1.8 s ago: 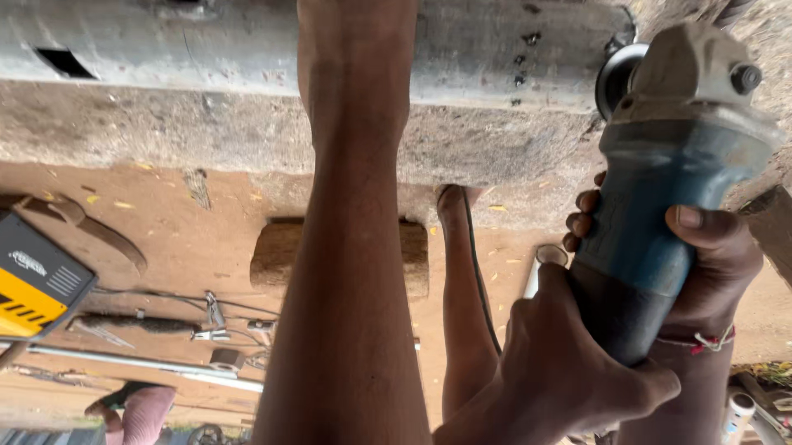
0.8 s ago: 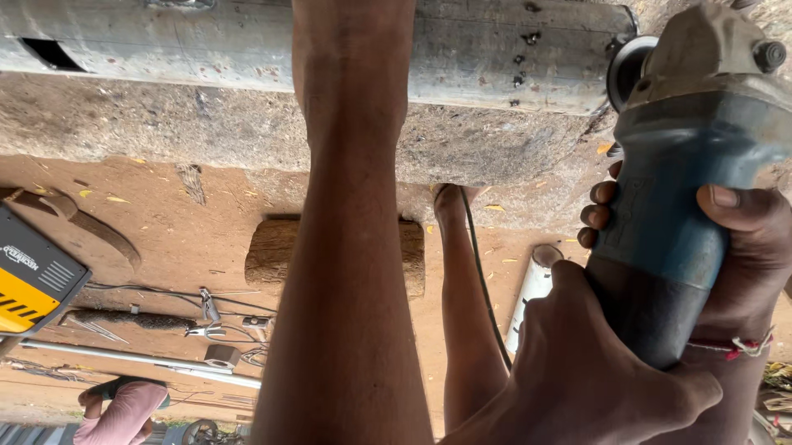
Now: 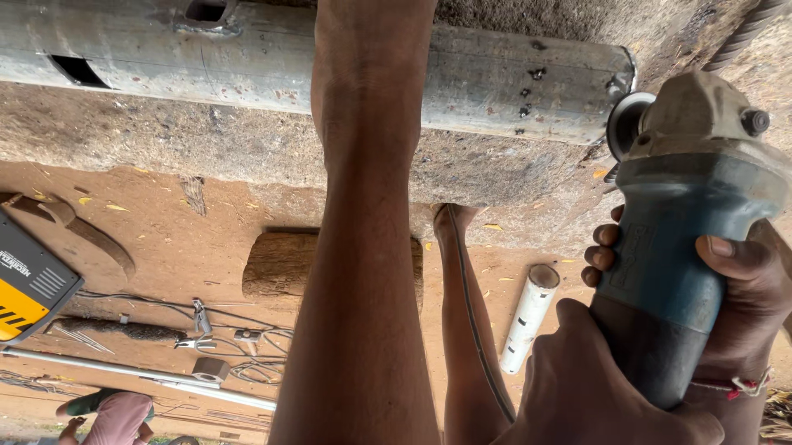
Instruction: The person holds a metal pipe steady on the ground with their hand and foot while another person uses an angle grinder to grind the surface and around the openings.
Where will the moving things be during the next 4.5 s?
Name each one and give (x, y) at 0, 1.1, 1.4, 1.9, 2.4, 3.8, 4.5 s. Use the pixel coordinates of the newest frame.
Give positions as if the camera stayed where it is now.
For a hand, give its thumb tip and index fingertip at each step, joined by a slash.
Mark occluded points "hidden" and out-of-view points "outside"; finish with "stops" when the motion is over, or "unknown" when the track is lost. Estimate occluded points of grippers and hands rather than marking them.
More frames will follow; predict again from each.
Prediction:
blue angle grinder: (678, 229) (662, 260) (662, 219) (657, 245) (642, 227) (582, 239) (588, 243)
left hand: (663, 392)/(565, 303) (632, 418)/(558, 342) (623, 386)/(554, 312) (629, 399)/(553, 314) (622, 384)/(550, 313) (526, 337)/(497, 278) (514, 335)/(490, 285)
right hand: (708, 237)/(628, 199) (679, 296)/(617, 252) (668, 265)/(610, 218) (662, 278)/(610, 226) (649, 256)/(601, 210) (551, 273)/(551, 226) (559, 274)/(553, 228)

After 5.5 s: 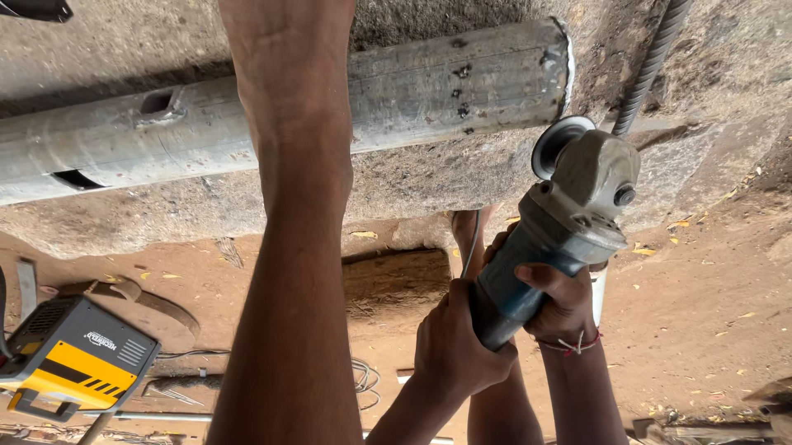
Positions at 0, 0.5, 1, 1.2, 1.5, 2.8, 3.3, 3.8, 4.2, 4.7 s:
blue angle grinder: (557, 232) (567, 208) (564, 228) (561, 218) (567, 220) (558, 215) (536, 224) (557, 233) (551, 218) (533, 226)
left hand: (505, 340)/(471, 285) (501, 326)/(470, 277) (500, 338)/(467, 285) (500, 332)/(466, 280) (500, 330)/(468, 279) (493, 325)/(461, 272) (478, 326)/(447, 282) (489, 334)/(461, 284) (479, 317)/(452, 273) (473, 317)/(446, 274)
right hand: (523, 271)/(514, 225) (528, 256)/(517, 210) (525, 273)/(511, 226) (521, 269)/(513, 219) (522, 266)/(514, 217) (513, 265)/(504, 211) (503, 274)/(488, 222) (518, 277)/(504, 234) (509, 266)/(497, 216) (489, 273)/(482, 221)

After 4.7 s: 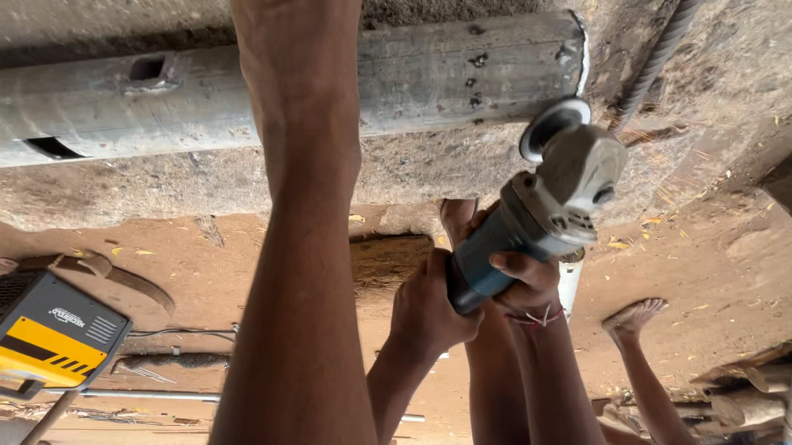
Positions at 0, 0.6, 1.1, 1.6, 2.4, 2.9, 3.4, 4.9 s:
blue angle grinder: (535, 216) (547, 201) (550, 203) (511, 199) (547, 207) (626, 176) (610, 175) (640, 168)
left hand: (469, 304)/(445, 261) (472, 298)/(449, 253) (470, 294)/(448, 249) (458, 292)/(437, 245) (471, 292)/(451, 245) (567, 298)/(530, 246) (586, 296)/(535, 256) (640, 313)/(572, 256)
right hand: (492, 258)/(486, 208) (507, 248)/(497, 201) (505, 248)/(497, 202) (492, 231)/(478, 199) (513, 249)/(506, 201) (602, 230)/(587, 165) (606, 196)/(572, 157) (640, 190)/(591, 149)

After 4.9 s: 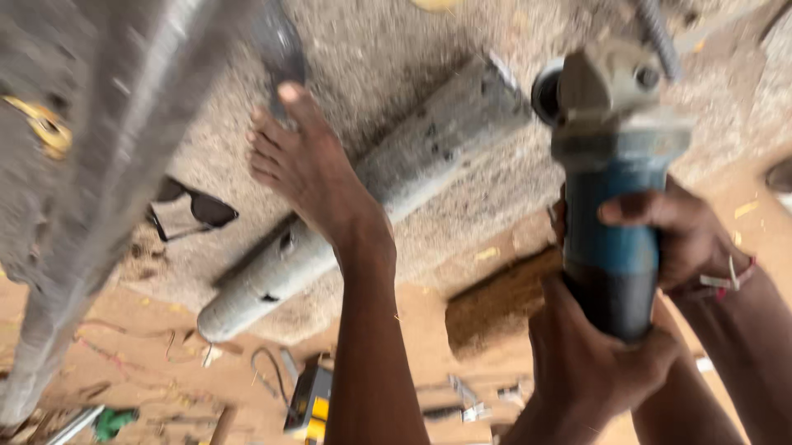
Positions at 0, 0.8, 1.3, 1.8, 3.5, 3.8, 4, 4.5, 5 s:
blue angle grinder: (613, 185) (613, 183) (613, 200) (606, 179) (745, 265) (729, 248) (710, 248) (677, 237) (665, 251)
long gray metal pipe with square holes: (353, 208) (353, 208) (353, 208) (353, 208) (353, 208) (363, 224) (387, 241) (386, 248) (392, 266)
left hand: (665, 338)/(589, 290) (664, 313)/(592, 272) (663, 336)/(594, 299) (654, 317)/(584, 283) (412, 196)/(383, 186) (399, 232)/(353, 207) (472, 229)/(401, 183) (456, 201)/(427, 183) (454, 220)/(436, 212)
right hand: (612, 215)/(569, 178) (601, 197)/(567, 167) (608, 212)/(568, 196) (611, 214)/(568, 202) (728, 306)/(706, 230) (699, 291)/(681, 226) (686, 281)/(676, 220) (655, 272)/(640, 211) (654, 277)/(637, 226)

